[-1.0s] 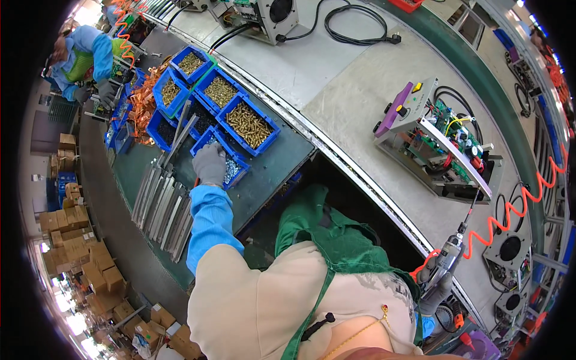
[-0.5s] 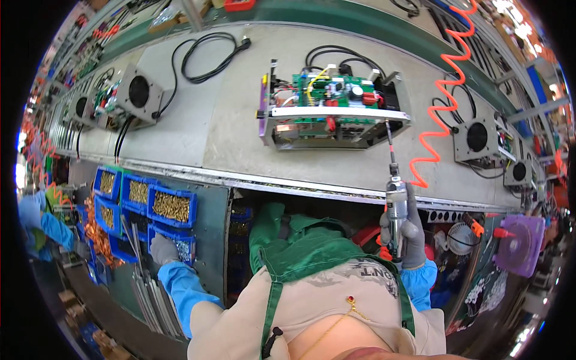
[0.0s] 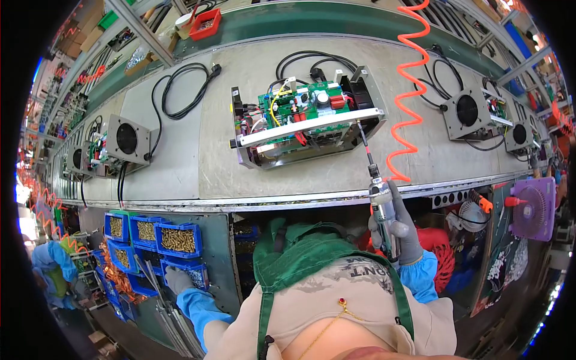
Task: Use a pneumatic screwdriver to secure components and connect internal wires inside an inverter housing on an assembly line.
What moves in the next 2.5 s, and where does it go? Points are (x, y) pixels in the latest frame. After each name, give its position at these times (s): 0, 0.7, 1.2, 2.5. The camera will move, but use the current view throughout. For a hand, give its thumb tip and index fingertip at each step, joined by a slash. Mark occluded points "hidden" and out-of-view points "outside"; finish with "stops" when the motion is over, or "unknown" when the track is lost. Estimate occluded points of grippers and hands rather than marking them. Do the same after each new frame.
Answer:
left hand: (176, 269)/(173, 269) (343, 107)/(351, 100) (349, 117)/(357, 105) (350, 108)/(361, 104)

